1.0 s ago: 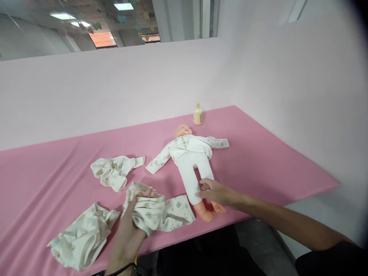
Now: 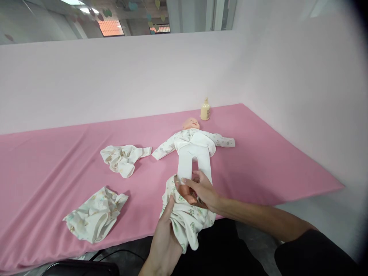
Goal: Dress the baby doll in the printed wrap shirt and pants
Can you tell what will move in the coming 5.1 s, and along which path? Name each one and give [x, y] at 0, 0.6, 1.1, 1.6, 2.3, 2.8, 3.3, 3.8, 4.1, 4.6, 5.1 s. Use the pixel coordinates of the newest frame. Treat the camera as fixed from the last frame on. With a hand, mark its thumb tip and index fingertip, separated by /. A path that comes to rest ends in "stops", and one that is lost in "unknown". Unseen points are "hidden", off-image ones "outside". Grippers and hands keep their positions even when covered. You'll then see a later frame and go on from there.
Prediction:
white printed baby pants: [187, 215] [187, 213] [182, 204] [182, 199] [183, 196] [183, 194] [190, 196] [190, 197] [201, 208] [201, 219] [192, 205]
left hand: [176, 196]/[185, 186] [178, 189]/[189, 183] [177, 188]/[187, 185] [181, 190]/[190, 185] [189, 190]/[190, 183] [189, 198]/[194, 203] [182, 196]/[175, 180] [213, 207]/[216, 194] [188, 195]/[192, 197] [185, 185]/[184, 185] [197, 188]/[190, 191]
right hand: [185, 180]/[190, 174] [183, 195]/[185, 199] [181, 224]/[179, 207] [191, 212]/[182, 205] [197, 208]/[195, 202] [194, 195]/[196, 196] [196, 191]/[193, 181] [213, 217]/[212, 217] [236, 206]/[243, 212] [241, 254]/[257, 264] [203, 202]/[196, 190]

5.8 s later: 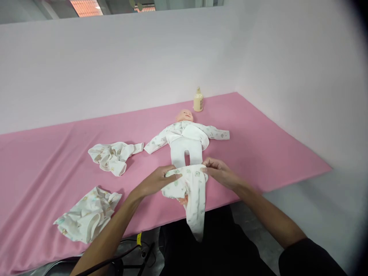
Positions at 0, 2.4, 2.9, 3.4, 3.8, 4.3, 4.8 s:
white printed baby pants: [190, 189] [190, 179] [198, 183] [205, 187] [203, 195] [198, 193] [193, 197]
right hand: [202, 169]/[203, 172] [236, 186]/[232, 183] [214, 205]/[205, 182] [224, 180]/[218, 177] [205, 184]/[196, 180] [199, 182]/[195, 181] [191, 197]/[187, 199]

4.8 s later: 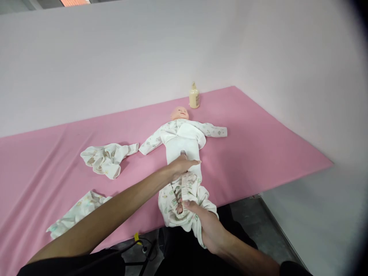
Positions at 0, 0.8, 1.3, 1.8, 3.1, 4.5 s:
white printed baby pants: [187, 201] [188, 210] [198, 206] [196, 199] [196, 190] [189, 185]
right hand: [185, 201]/[182, 203] [185, 233]/[186, 221] [208, 193]/[202, 188] [206, 185]/[200, 179] unknown

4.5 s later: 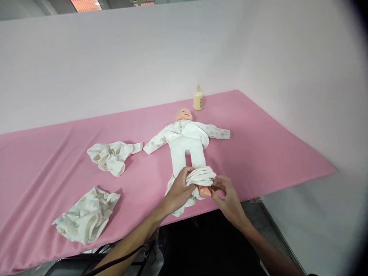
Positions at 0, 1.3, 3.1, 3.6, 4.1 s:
white printed baby pants: [193, 184] [187, 184] [192, 174] [193, 169] [194, 165]
left hand: [197, 181]/[197, 171] [173, 157]/[175, 157] [169, 139]/[171, 140] [167, 125]/[174, 133] [167, 126]/[176, 125]
right hand: [210, 188]/[213, 179] [209, 179]/[210, 181] [173, 146]/[174, 143] [173, 143]/[177, 147] [178, 126]/[174, 126]

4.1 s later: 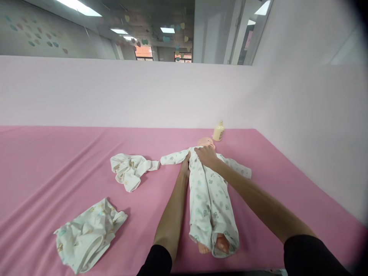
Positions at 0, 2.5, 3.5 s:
left hand: [191, 151]/[198, 152] [220, 168]/[221, 167] [196, 174]/[195, 170]
right hand: [202, 153]/[197, 153] [224, 155]/[222, 157] [224, 158]/[221, 159]

